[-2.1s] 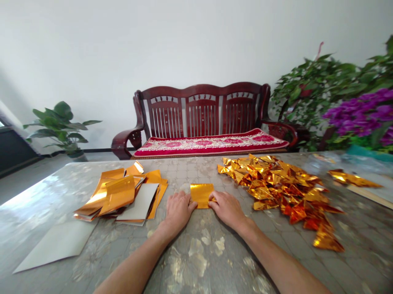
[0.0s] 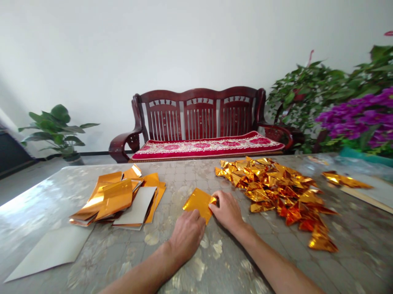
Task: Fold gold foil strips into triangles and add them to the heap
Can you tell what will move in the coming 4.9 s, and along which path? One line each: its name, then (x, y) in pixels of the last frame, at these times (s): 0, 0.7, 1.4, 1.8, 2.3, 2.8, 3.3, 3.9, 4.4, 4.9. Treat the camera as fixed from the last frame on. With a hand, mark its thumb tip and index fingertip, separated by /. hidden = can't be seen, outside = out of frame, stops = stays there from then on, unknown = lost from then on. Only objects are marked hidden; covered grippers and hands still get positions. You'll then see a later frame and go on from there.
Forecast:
gold foil sheet with white backing: (200, 204) (201, 197) (201, 200) (201, 202) (200, 202) (200, 201) (200, 201) (201, 203) (200, 214) (198, 215)
left hand: (204, 223)/(202, 229) (193, 204)/(197, 204) (196, 209)/(195, 213) (193, 206)/(195, 209) (192, 204)/(192, 203) (191, 204)/(191, 203) (197, 209)/(201, 208) (191, 223)/(194, 217) (192, 208)/(197, 199) (191, 207)/(198, 198)
right hand: (213, 203)/(213, 199) (214, 200)/(211, 202) (210, 208)/(210, 212) (210, 206)/(212, 209) (208, 204)/(209, 206) (209, 203)/(209, 202) (207, 203)/(206, 202) (214, 210)/(214, 215) (214, 209)/(202, 209) (207, 207)/(201, 209)

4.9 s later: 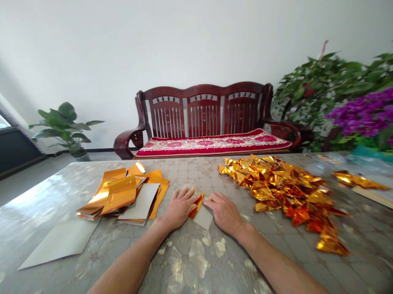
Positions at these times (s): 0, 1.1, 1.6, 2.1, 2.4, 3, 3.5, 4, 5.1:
gold foil sheet with white backing: (201, 212) (201, 203) (204, 206) (203, 202) stops
left hand: (195, 204)/(201, 195) (201, 219)/(213, 216) (204, 220)/(205, 206) (192, 211)/(200, 205) (198, 204)/(199, 207) (191, 199)/(190, 204) (191, 199)/(187, 205) (189, 199)/(186, 204) (191, 200)/(192, 200)
right hand: (211, 205)/(204, 207) (211, 208)/(208, 209) (213, 212)/(211, 209) (212, 206)/(212, 208) (209, 209)/(211, 200) (214, 196)/(214, 201) (213, 197)/(212, 201) stops

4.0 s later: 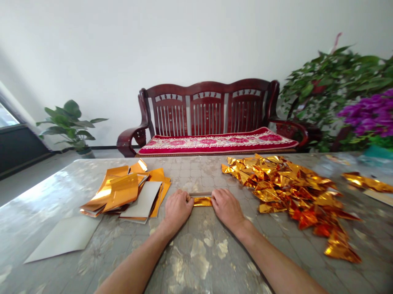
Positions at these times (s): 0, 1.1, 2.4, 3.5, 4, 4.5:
left hand: (190, 198)/(188, 203) (193, 199)/(193, 200) (204, 218)/(206, 213) (188, 208)/(201, 207) (200, 212)/(204, 203) (203, 206)/(202, 209)
right hand: (214, 197)/(213, 200) (213, 199)/(214, 199) (211, 200)/(216, 198) (211, 206)/(210, 208) (213, 203)/(214, 208) (209, 207)/(210, 207)

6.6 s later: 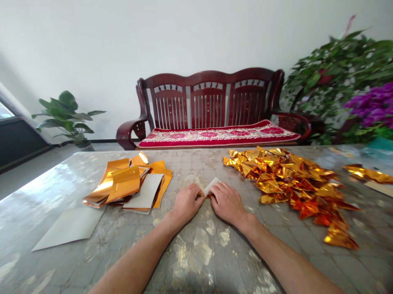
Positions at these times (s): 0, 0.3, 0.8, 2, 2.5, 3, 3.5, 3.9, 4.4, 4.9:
left hand: (201, 196)/(201, 200) (200, 197)/(202, 201) (198, 199)/(202, 203) (194, 200)/(206, 199) (197, 202)/(208, 201) (200, 203)/(208, 202) stops

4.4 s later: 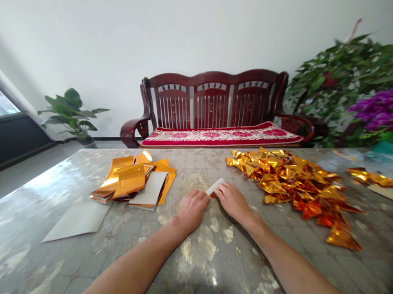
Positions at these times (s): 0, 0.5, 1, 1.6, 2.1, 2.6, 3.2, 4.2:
left hand: (204, 203)/(208, 203) (204, 203)/(208, 203) (203, 202)/(208, 203) (205, 203)/(208, 204) (210, 201)/(212, 202) (213, 206)/(215, 204) (211, 211)/(212, 213) (213, 196)/(208, 184)
right hand: (217, 189)/(217, 195) (218, 189)/(218, 195) (217, 190)/(218, 195) (219, 190)/(222, 192) (220, 191)/(222, 192) (222, 194)/(223, 194) (228, 189)/(230, 190) (215, 189)/(212, 185)

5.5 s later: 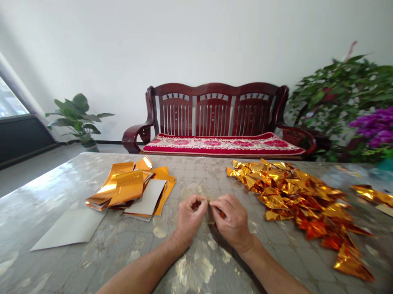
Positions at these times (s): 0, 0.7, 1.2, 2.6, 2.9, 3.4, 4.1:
left hand: (205, 202)/(207, 205) (206, 202)/(207, 205) (207, 200)/(207, 205) (206, 204)/(209, 197) (202, 202)/(207, 194) (208, 211)/(211, 207) (211, 217)/(211, 206)
right hand: (214, 204)/(211, 206) (214, 204)/(210, 206) (215, 203)/(212, 204) (214, 201)/(209, 199) (215, 202)/(212, 198) (216, 204)/(212, 201) (217, 204)/(210, 196)

